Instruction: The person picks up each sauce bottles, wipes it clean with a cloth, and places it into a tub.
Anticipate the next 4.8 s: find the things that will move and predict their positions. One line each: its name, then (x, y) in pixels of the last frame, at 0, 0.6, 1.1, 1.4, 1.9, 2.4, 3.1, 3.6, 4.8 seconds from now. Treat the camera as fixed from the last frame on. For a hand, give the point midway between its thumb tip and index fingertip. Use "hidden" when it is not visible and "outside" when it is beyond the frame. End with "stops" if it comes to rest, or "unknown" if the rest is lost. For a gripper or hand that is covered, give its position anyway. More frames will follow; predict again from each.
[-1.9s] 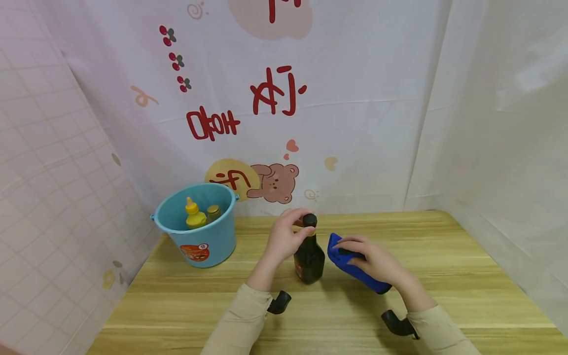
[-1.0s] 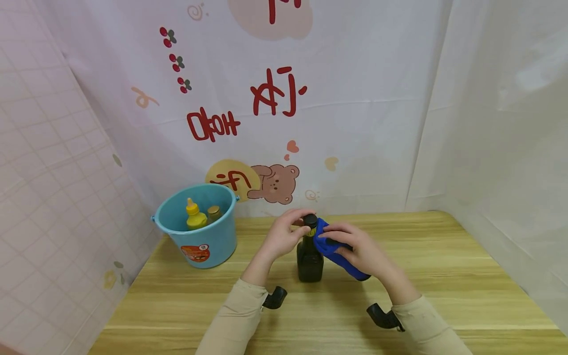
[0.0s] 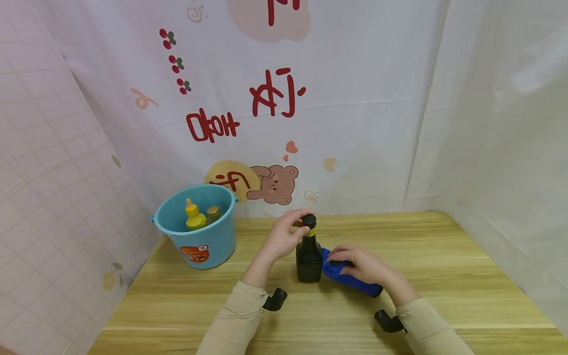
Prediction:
blue cleaning cloth: (350, 277) (350, 282) (353, 277) (355, 269) (343, 243) (339, 254) (346, 269) (349, 275) (340, 259)
right hand: (334, 269) (332, 278) (339, 268) (342, 259) (335, 233) (329, 244) (335, 260) (334, 268) (330, 250)

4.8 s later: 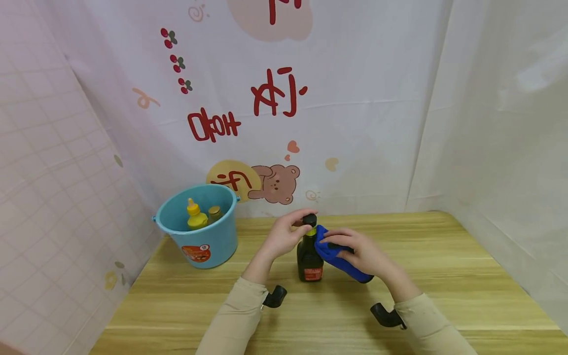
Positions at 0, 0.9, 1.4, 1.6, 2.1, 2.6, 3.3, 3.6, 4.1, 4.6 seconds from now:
blue cleaning cloth: (342, 259) (348, 272) (351, 279) (351, 279) (356, 277) (360, 264) (340, 243) (340, 257) (349, 271) (351, 280)
right hand: (331, 250) (337, 264) (333, 274) (334, 276) (342, 268) (349, 253) (332, 233) (331, 248) (337, 265) (333, 277)

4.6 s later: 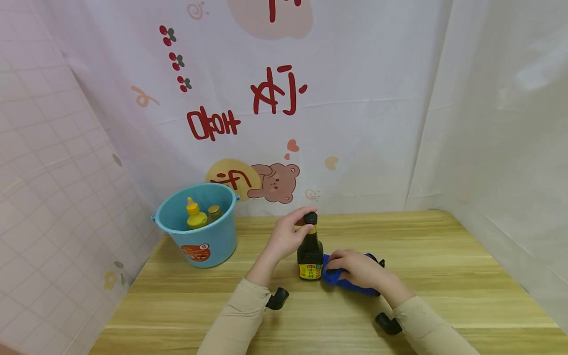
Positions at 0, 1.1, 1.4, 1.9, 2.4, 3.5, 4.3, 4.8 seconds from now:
dark soy sauce bottle: (310, 253) (310, 253) (310, 253) (310, 253) (310, 253) (310, 253) (289, 249) (239, 202)
blue cleaning cloth: (351, 279) (339, 246) (341, 259) (347, 269) (351, 279) (370, 279) (393, 278) (394, 277)
left hand: (316, 218) (317, 218) (316, 218) (316, 218) (316, 218) (319, 224) (292, 219) (226, 173)
right hand: (333, 275) (333, 235) (332, 249) (336, 260) (334, 272) (356, 269) (380, 267) (381, 265)

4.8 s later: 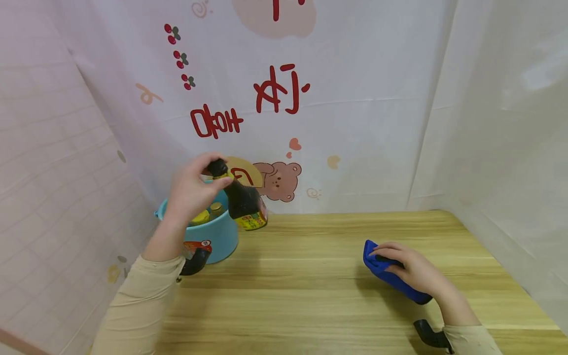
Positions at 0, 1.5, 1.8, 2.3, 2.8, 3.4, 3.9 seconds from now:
dark soy sauce bottle: (241, 199) (190, 212) (191, 217) (193, 221) (193, 223) (195, 222) hidden
blue cleaning cloth: (394, 276) (399, 277) (399, 277) (401, 276) (392, 269) (382, 267) (372, 272)
left hand: (228, 170) (181, 186) (185, 196) (190, 206) (190, 208) (194, 204) (205, 207)
right hand: (381, 264) (385, 266) (385, 266) (387, 264) (380, 259) (370, 256) (357, 265)

